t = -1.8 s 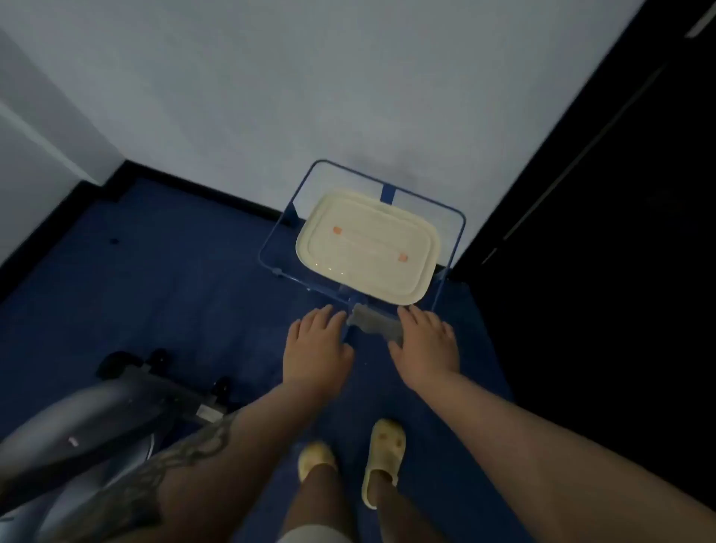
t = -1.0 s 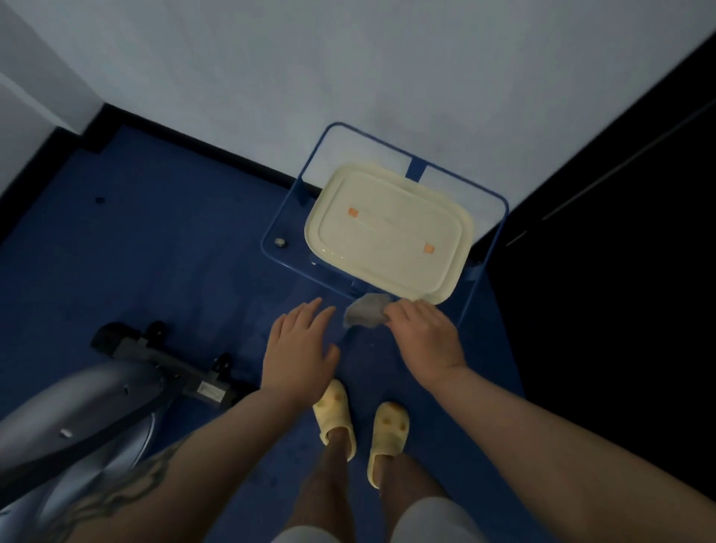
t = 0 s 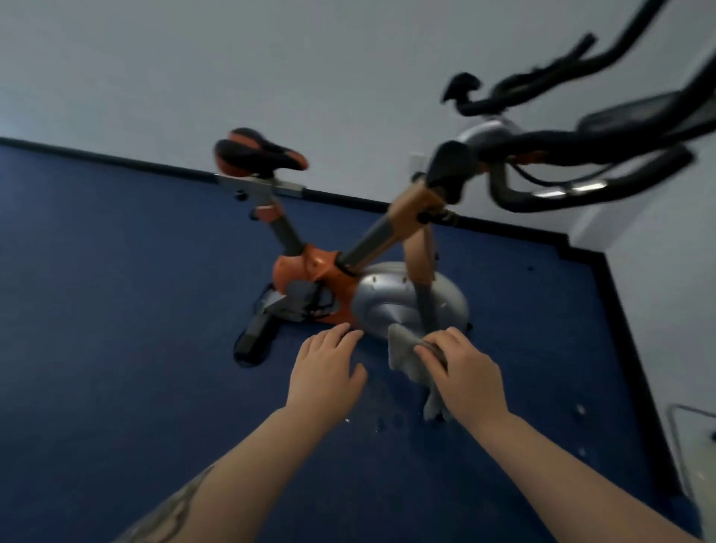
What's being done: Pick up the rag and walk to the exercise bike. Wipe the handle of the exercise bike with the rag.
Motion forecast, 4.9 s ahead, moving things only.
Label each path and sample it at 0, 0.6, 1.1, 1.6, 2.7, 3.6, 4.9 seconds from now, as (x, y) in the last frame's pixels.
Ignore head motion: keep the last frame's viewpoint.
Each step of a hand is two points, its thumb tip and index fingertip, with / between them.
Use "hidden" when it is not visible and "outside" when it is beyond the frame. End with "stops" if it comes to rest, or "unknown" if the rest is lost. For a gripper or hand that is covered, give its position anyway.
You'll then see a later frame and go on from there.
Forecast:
gray rag: (409, 358) (156, 334) (97, 222) (70, 156) (209, 82) (289, 69) (431, 38)
left hand: (362, 356)/(360, 320) (93, 340)/(101, 307) (64, 227)/(69, 204) (39, 163)/(50, 146) (200, 77)/(213, 69) (293, 71)/(308, 64) (437, 62)/(453, 54)
right hand: (420, 347)/(426, 353) (165, 311)/(169, 319) (102, 206)/(108, 212) (76, 144)/(77, 150) (215, 72)/(217, 81) (293, 60)/(291, 68) (436, 28)/(438, 33)

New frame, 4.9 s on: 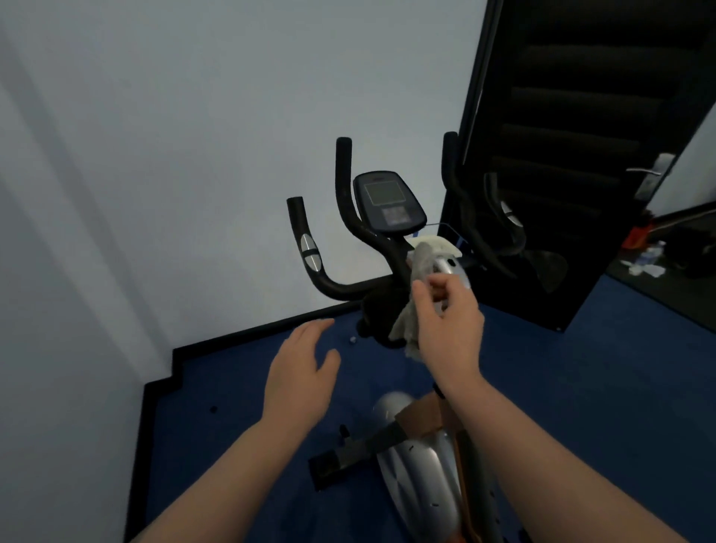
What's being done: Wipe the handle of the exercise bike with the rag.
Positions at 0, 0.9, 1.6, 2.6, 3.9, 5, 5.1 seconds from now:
gray rag: (416, 297) (370, 291) (370, 338) (385, 293) (391, 291) (400, 306) (402, 311)
left hand: (333, 349)/(333, 316) (351, 304)/(361, 289) (355, 299)/(373, 297) (370, 293)/(388, 291) (369, 293)/(389, 288) (368, 295)/(388, 293) (369, 296)/(389, 294)
right hand: (417, 280)/(418, 281) (377, 296)/(368, 286) (373, 309)/(368, 303) (383, 290)/(385, 280) (395, 278)/(395, 280) (400, 290)/(407, 297) (404, 300)/(410, 307)

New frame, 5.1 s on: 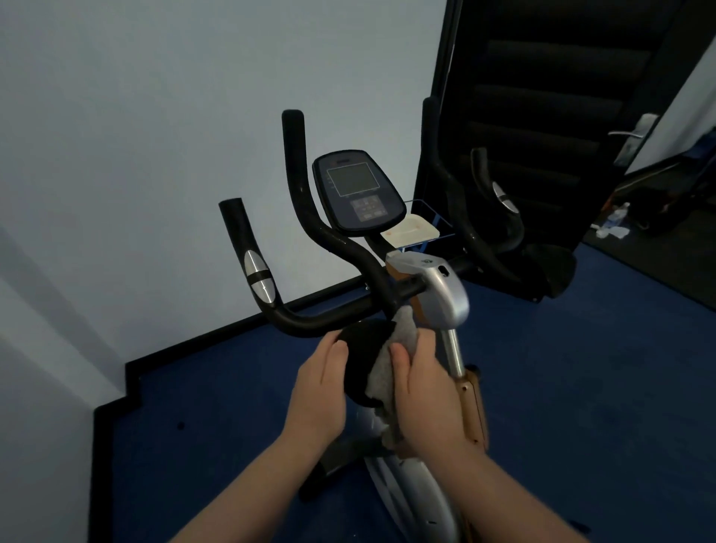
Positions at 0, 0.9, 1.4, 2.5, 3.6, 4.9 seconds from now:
gray rag: (389, 360) (349, 317) (354, 372) (395, 344) (375, 338) (374, 333)
left hand: (343, 341)/(369, 332) (329, 342)/(353, 323) (324, 343)/(356, 342) (340, 331)/(358, 347) (342, 333)/(364, 336) (343, 340)/(366, 331)
right hand: (391, 346)/(399, 350) (353, 328)/(351, 315) (352, 362)/(341, 354) (395, 330)/(393, 328) (377, 348)/(374, 330) (380, 343)/(374, 321)

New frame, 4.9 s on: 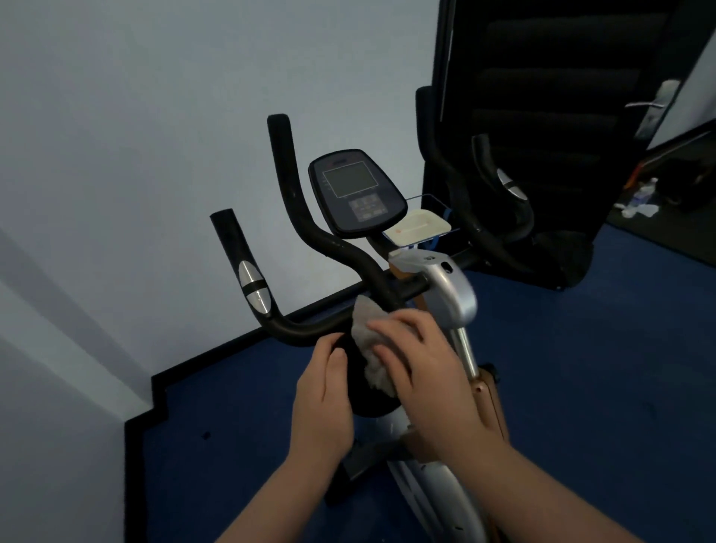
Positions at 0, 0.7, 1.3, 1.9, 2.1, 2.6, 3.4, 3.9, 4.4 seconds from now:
gray rag: (373, 338) (372, 329) (364, 338) (376, 346) (371, 342) (378, 351) (331, 348) (342, 355) (364, 348)
left hand: (340, 347)/(364, 336) (341, 346)/(364, 342) (338, 348)/(362, 346) (330, 352)/(357, 339) (331, 352)/(357, 338) (333, 357)/(355, 336) (327, 371)/(344, 355) (318, 365)/(342, 353) (335, 340)/(356, 333)
right hand: (379, 348)/(372, 326) (375, 320)/(373, 300) (355, 339)/(350, 321) (376, 347)/(370, 306) (372, 330)/(366, 297) (378, 348)/(372, 309) (343, 355)/(335, 336) (357, 371)/(348, 358) (377, 359)/(372, 346)

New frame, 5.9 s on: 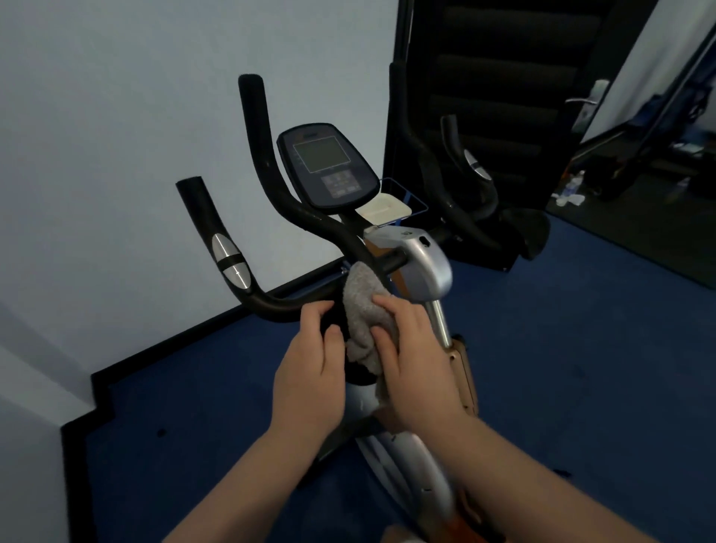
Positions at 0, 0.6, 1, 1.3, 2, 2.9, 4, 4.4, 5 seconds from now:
gray rag: (364, 313) (346, 312) (404, 260) (378, 268) (368, 265) (363, 264) (338, 248) (312, 231) (310, 224)
left hand: (337, 326)/(348, 307) (331, 317)/(346, 315) (328, 304)/(339, 299) (330, 279)/(340, 273) (337, 285)/(336, 276) (339, 290)/(345, 285) (314, 269)/(301, 241) (271, 236)/(264, 206) (325, 268)/(318, 237)
right hand: (374, 325)/(372, 295) (361, 322)/(348, 303) (413, 254)/(400, 240) (383, 281)/(375, 272) (367, 267)/(363, 258) (360, 249)/(355, 238) (331, 223)/(328, 216) (304, 203)/(306, 198) (307, 210)/(307, 206)

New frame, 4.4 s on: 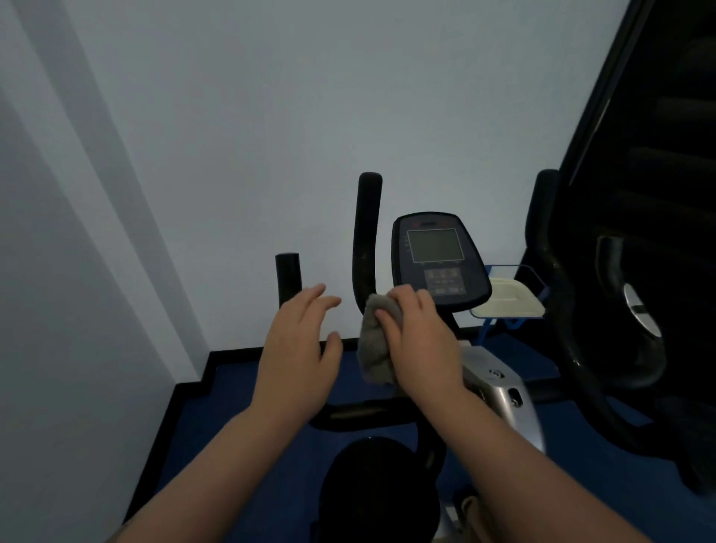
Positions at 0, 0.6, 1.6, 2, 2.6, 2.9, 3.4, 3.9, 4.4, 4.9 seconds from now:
gray rag: (377, 338) (377, 331) (376, 319) (358, 289) (351, 292) (353, 236) (355, 227) (364, 233) (367, 247) (369, 253)
left hand: (332, 332)/(339, 299) (368, 392)/(374, 354) (315, 281)/(317, 257) (314, 281)/(319, 256) (313, 282)/(318, 258) (312, 281)/(320, 259) (316, 284)/(320, 259) stops
right hand: (378, 308)/(385, 301) (379, 315)/(380, 312) (380, 299)/(387, 307) (359, 263)/(368, 264) (346, 280)/(351, 279) (355, 210)/(355, 203) (365, 205)/(377, 172) (368, 222)/(371, 211) (371, 238)/(372, 242) (372, 244)/(374, 255)

